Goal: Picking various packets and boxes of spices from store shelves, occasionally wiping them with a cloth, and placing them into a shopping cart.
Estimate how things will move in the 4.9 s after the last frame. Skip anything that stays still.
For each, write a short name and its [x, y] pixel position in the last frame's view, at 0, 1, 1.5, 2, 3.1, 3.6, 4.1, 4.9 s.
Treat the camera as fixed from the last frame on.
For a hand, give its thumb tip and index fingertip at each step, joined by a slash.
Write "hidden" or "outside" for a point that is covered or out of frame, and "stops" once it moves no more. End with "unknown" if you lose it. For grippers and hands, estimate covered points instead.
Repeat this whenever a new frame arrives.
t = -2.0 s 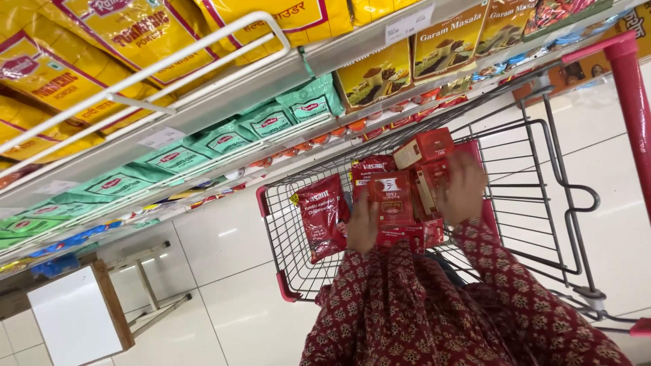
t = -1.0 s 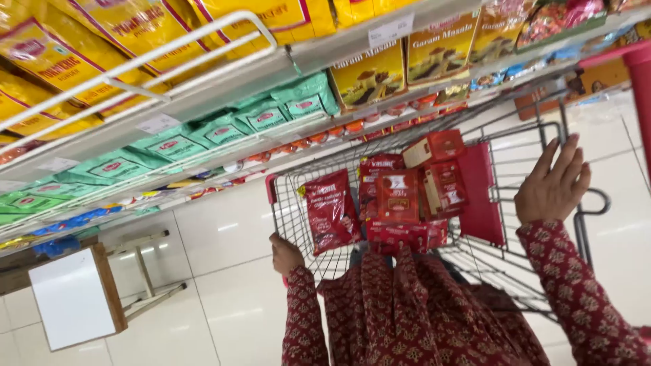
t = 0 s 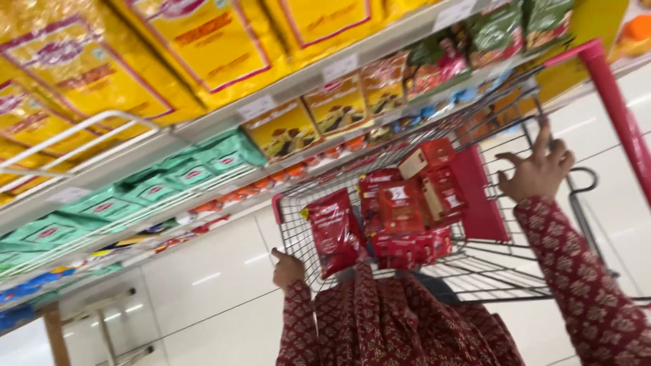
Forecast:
wire shopping cart with red trim: [437, 206] [470, 185] [473, 198] stops
small red chilli powder packet: hidden hidden outside outside [405, 220] [393, 228] [390, 246] [390, 246]
left hand: [287, 256]/[274, 250] [329, 247]/[307, 238] [374, 158]/[337, 144] unknown
right hand: [505, 172]/[506, 159] [547, 140]/[553, 127] [467, 123]/[473, 98] unknown

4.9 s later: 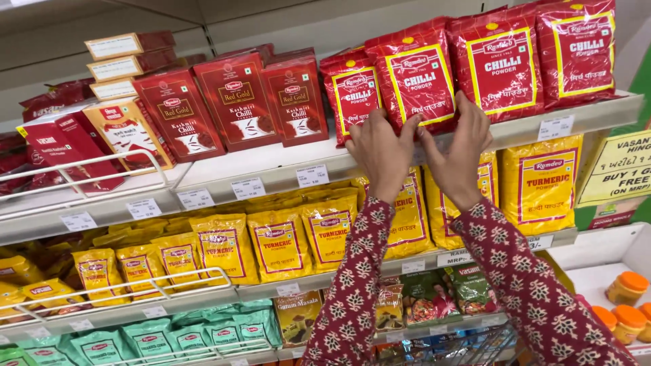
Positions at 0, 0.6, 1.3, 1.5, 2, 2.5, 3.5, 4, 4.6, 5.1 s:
red chilli powder packet: [417, 81] [407, 354] [372, 364] stops
small red chilli powder packet: [353, 97] [353, 97] [353, 97] [353, 97] [353, 97] [354, 73] outside outside hidden hidden
left hand: [419, 117]/[386, 116] outside/[387, 339] outside [370, 352]/[355, 331] [401, 206]/[390, 196] [371, 112]/[330, 93] outside [386, 349]/[369, 322] [457, 141]/[444, 111] [427, 96]/[397, 94]
right hand: [421, 132]/[463, 95] outside/[419, 346] outside/[410, 362] [410, 358]/[414, 327] [400, 209]/[405, 196] [378, 127]/[398, 87] outside [401, 348]/[401, 326] [466, 142]/[464, 122] [435, 110]/[468, 71]

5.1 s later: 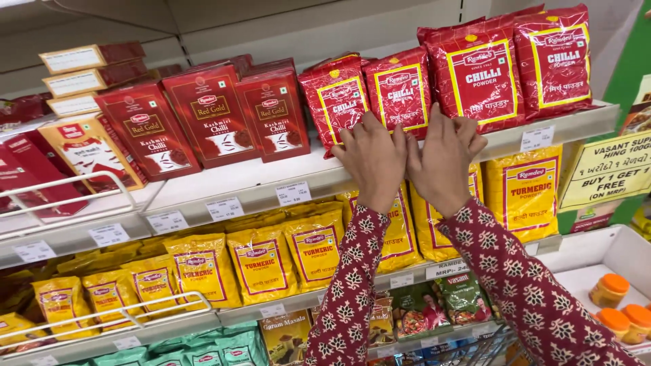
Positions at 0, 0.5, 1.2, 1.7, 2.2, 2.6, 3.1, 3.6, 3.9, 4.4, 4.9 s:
small red chilli powder packet: [400, 96] [413, 105] outside outside hidden hidden hidden hidden hidden hidden hidden
large red chilli powder packet: [480, 79] [480, 79] hidden hidden hidden [513, 62] [575, 108] outside outside stops
left hand: [400, 126]/[373, 123] [406, 135]/[382, 129] outside outside [446, 302]/[439, 291] [501, 115]/[473, 88] [529, 159]/[491, 129] outside outside outside [507, 250]/[516, 233]
right hand: [408, 138]/[436, 103] [416, 138]/[433, 114] outside outside/[403, 361] [453, 294]/[462, 291] [520, 109]/[572, 68] [551, 136]/[587, 104] outside outside outside/[424, 357] [513, 232]/[530, 219]

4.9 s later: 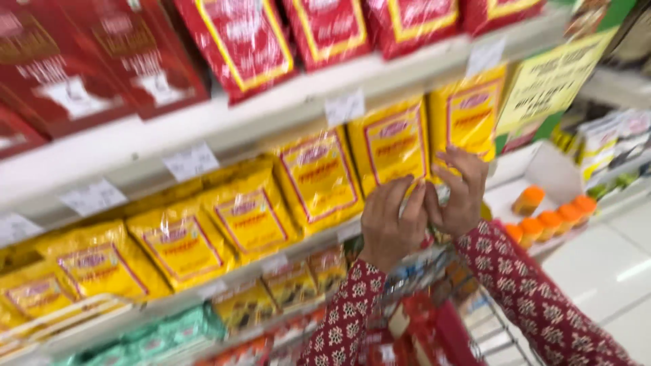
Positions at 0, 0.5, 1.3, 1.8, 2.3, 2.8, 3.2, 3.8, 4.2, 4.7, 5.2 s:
large red chilli powder packet: [417, 18] outside [373, 278] [339, 358] hidden hidden hidden hidden [307, 332] stops
large red chilli powder packet: [503, 8] [503, 8] [503, 8] [503, 8] [503, 8] [503, 8] outside [419, 240] outside outside outside
left hand: [420, 198]/[424, 183] [394, 36]/[349, 14] [370, 300]/[339, 274] outside [351, 314]/[327, 290] [465, 117]/[457, 98] [489, 12]/[455, 21] [401, 271]/[380, 241] outside [322, 329]/[318, 320] [452, 157]/[457, 138]
right hand: [426, 180]/[437, 167] [402, 41]/outside [385, 297]/[384, 271] outside/[348, 363] [392, 296]/[394, 283] [503, 103]/[508, 90] [492, 13]/outside [415, 270]/[423, 248] outside/[354, 364] [370, 304]/[369, 282] [455, 164]/[468, 150]

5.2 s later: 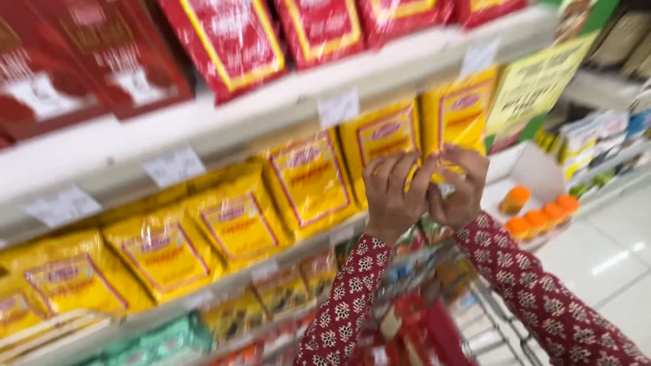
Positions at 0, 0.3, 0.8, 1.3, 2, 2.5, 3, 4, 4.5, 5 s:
large red chilli powder packet: outside outside outside outside outside outside outside outside outside [333, 364]
large red chilli powder packet: [490, 8] [490, 8] outside [388, 284] [310, 363] [308, 350] [292, 355] [272, 347] stops
left hand: [428, 173]/[431, 156] [447, 39]/[436, 26] [464, 17]/outside [374, 301]/[356, 283] outside/[281, 361] [341, 362]/[338, 357] outside outside outside outside
right hand: [431, 177]/[442, 166] [486, 3]/outside outside [388, 306]/[387, 282] [350, 337]/[352, 310] [390, 341]/[392, 331] [401, 361]/[404, 355] outside/[352, 365] outside [353, 364]/outside

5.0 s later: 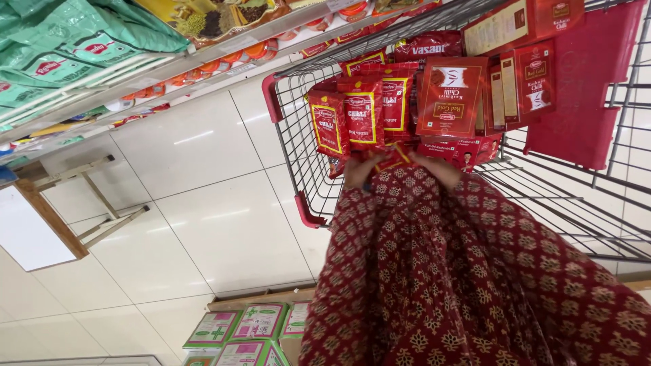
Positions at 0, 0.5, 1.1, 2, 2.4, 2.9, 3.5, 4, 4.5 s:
large red chilli powder packet: [389, 158] [343, 161] [348, 162] [342, 150] [345, 146] [388, 153] [383, 160] [378, 168] hidden
grey cloth: hidden [385, 161] hidden hidden [405, 147] [579, 225] [440, 178] [358, 184] hidden
left hand: [383, 159]/[374, 160] [334, 166]/[332, 166] [342, 165]/[337, 159] [333, 152]/[328, 145] [335, 148]/[332, 143] [383, 154]/[378, 144] [405, 192]/[402, 158] [347, 189]/[334, 160] unknown
right hand: [410, 161]/[404, 172] [396, 178]/[389, 170] [395, 152]/[390, 141] [380, 144]/[382, 140] [429, 160]/[426, 158] [563, 180]/[554, 185] [485, 154]/[458, 150] [426, 171]/[435, 139] outside

